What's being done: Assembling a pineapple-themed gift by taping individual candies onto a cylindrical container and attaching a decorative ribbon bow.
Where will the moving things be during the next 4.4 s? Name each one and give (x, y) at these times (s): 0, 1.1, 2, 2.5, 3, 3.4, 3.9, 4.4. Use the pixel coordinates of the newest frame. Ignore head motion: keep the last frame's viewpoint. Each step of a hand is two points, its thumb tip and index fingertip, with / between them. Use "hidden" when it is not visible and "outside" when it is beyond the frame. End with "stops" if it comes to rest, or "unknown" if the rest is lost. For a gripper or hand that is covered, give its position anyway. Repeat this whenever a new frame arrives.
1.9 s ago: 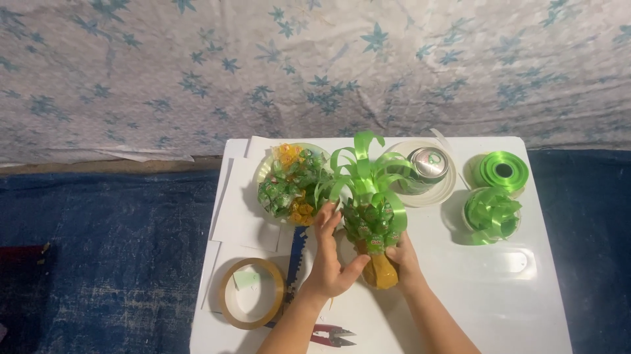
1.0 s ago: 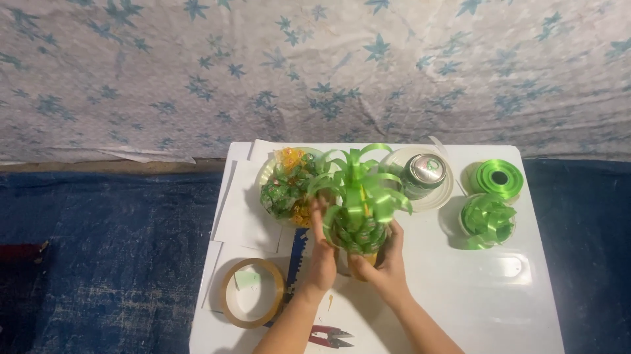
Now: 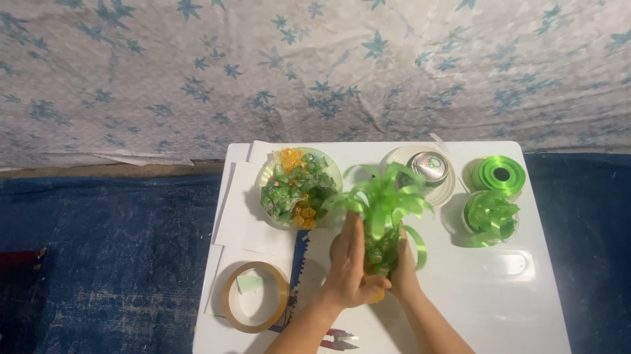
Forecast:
candy pineapple with green ribbon leaves: (379, 231) (392, 229) (393, 230) (384, 228) (389, 230) (386, 235) (373, 252) (384, 262)
right hand: (402, 239)/(389, 222) (433, 217)/(372, 216) (434, 218)/(371, 217) (429, 218)/(368, 217) (426, 216)/(372, 213) (416, 233)/(381, 222) (380, 252)/(375, 245) (405, 239)/(379, 238)

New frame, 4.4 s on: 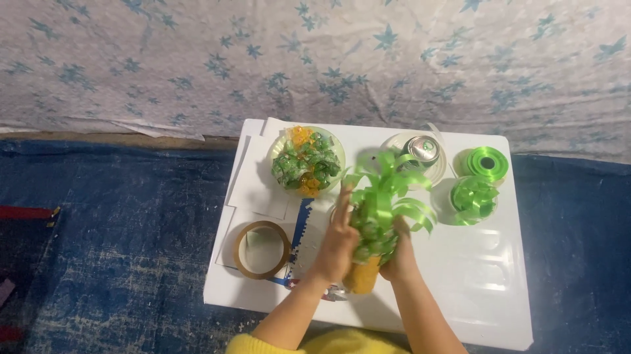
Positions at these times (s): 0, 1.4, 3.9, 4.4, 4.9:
candy pineapple with green ribbon leaves: (378, 221) (383, 218) (402, 187) (399, 181) (413, 191)
left hand: (356, 219)/(351, 183) (344, 223)/(359, 172) unknown
right hand: (397, 205)/(374, 206) (418, 187)/(385, 197) (382, 218)/(399, 189) (383, 212)/(401, 182) (405, 221)/(422, 191)

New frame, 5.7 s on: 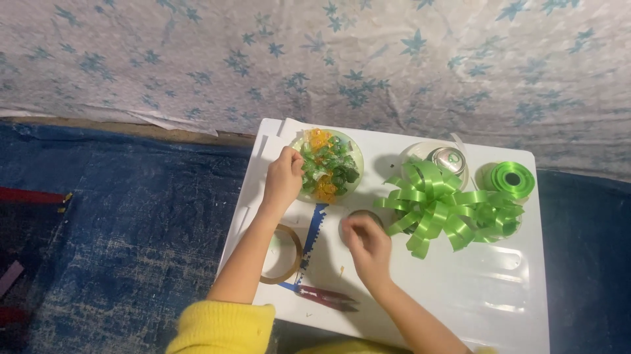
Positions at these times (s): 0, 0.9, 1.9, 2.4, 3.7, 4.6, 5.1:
candy pineapple with green ribbon leaves: (430, 208) (430, 208) (430, 208) (430, 208) (430, 208) (434, 197) (403, 217)
green wrapped candy: hidden (342, 242) (377, 265) (371, 268) (339, 242) (326, 244) (376, 247)
left hand: (298, 164)/(300, 164) (335, 240)/(334, 235) (358, 253)/(353, 237) (375, 275)/(367, 242) (335, 245)/(331, 234) (323, 252)/(318, 235) (376, 259)/(373, 242)
right hand: (348, 234)/(345, 229) (345, 256)/(343, 253) (384, 279)/(386, 281) (380, 282)/(381, 289) (426, 265)/(427, 258) (408, 241)/(414, 212) (398, 271)/(385, 241)

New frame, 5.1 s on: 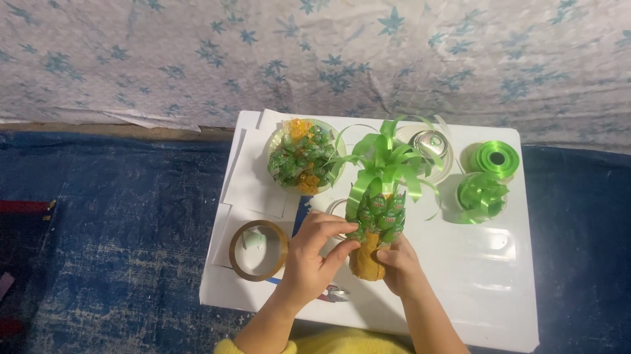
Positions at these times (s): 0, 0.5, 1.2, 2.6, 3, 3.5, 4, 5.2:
candy pineapple with green ribbon leaves: (381, 202) (380, 208) (379, 206) (386, 210) (384, 212) (386, 211) (394, 206) (386, 201)
green wrapped candy: (356, 234) (325, 237) (372, 239) hidden hidden hidden hidden hidden
left hand: (357, 246)/(352, 229) (323, 244)/(314, 214) (368, 250)/(372, 230) (375, 256)/(381, 241) (371, 257)/(378, 241) (374, 253)/(375, 232) (369, 266)/(380, 259) (376, 252)/(356, 231)
right hand: (384, 255)/(370, 227) (409, 241)/(369, 224) (388, 249)/(379, 217) (399, 254)/(387, 226) (389, 263)/(383, 224) (398, 262)/(380, 228) (397, 250)/(387, 224) (385, 246)/(397, 208)

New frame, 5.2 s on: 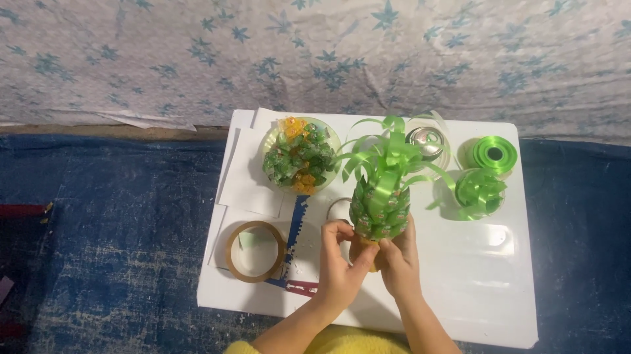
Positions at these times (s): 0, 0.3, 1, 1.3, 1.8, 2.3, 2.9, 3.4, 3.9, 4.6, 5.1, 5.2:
candy pineapple with green ribbon leaves: (381, 200) (375, 201) (384, 206) (387, 211) (380, 211) (387, 216) (403, 203) (396, 212) (395, 215) (401, 213) (385, 222) (385, 221)
left hand: (373, 251)/(352, 230) (364, 246)/(336, 210) (373, 256)/(352, 214) (372, 261)/(346, 214) (360, 258)/(334, 217) (369, 266)/(338, 219) (383, 273)/(363, 239) (371, 257)/(365, 249) (372, 259)/(365, 257) (373, 260)/(368, 252) (395, 288)/(370, 229) (398, 286)/(369, 225)
right hand: (382, 244)/(394, 206) (372, 247)/(396, 206) (380, 257)/(408, 203) (379, 264)/(403, 208) (371, 282)/(405, 205) (387, 259)/(409, 208) (390, 258)/(397, 222) (396, 260)/(414, 211) (395, 268)/(415, 215) (399, 263)/(418, 214) (391, 266)/(403, 216) (389, 267)/(400, 212)

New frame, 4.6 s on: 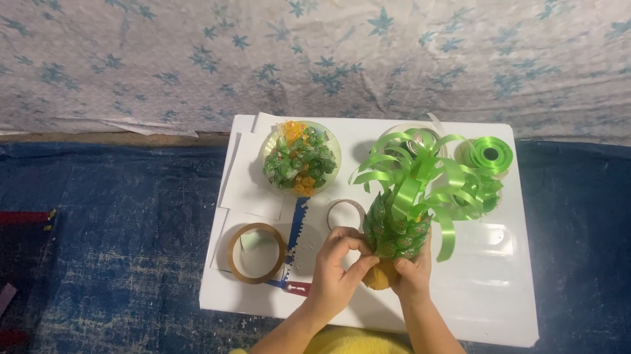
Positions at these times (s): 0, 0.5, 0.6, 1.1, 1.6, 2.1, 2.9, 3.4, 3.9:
candy pineapple with green ribbon leaves: (399, 214) (384, 223) (384, 222) (378, 220) (365, 216) (361, 218) (368, 221) (375, 217) (378, 214)
left hand: (373, 261)/(367, 253) (395, 289)/(369, 229) (397, 286)/(369, 226) (378, 268)/(356, 214) (357, 259)/(358, 234) (348, 252)/(350, 245) (356, 255)/(358, 253) (366, 261)/(373, 252) (370, 262)/(374, 250)
right hand: (399, 263)/(416, 215) (391, 267)/(402, 217) (388, 267)/(399, 213) (389, 270)/(407, 205) (364, 268)/(388, 210) (365, 272)/(382, 207) (362, 273)/(386, 211) (372, 267)/(392, 205) (390, 265)/(397, 199)

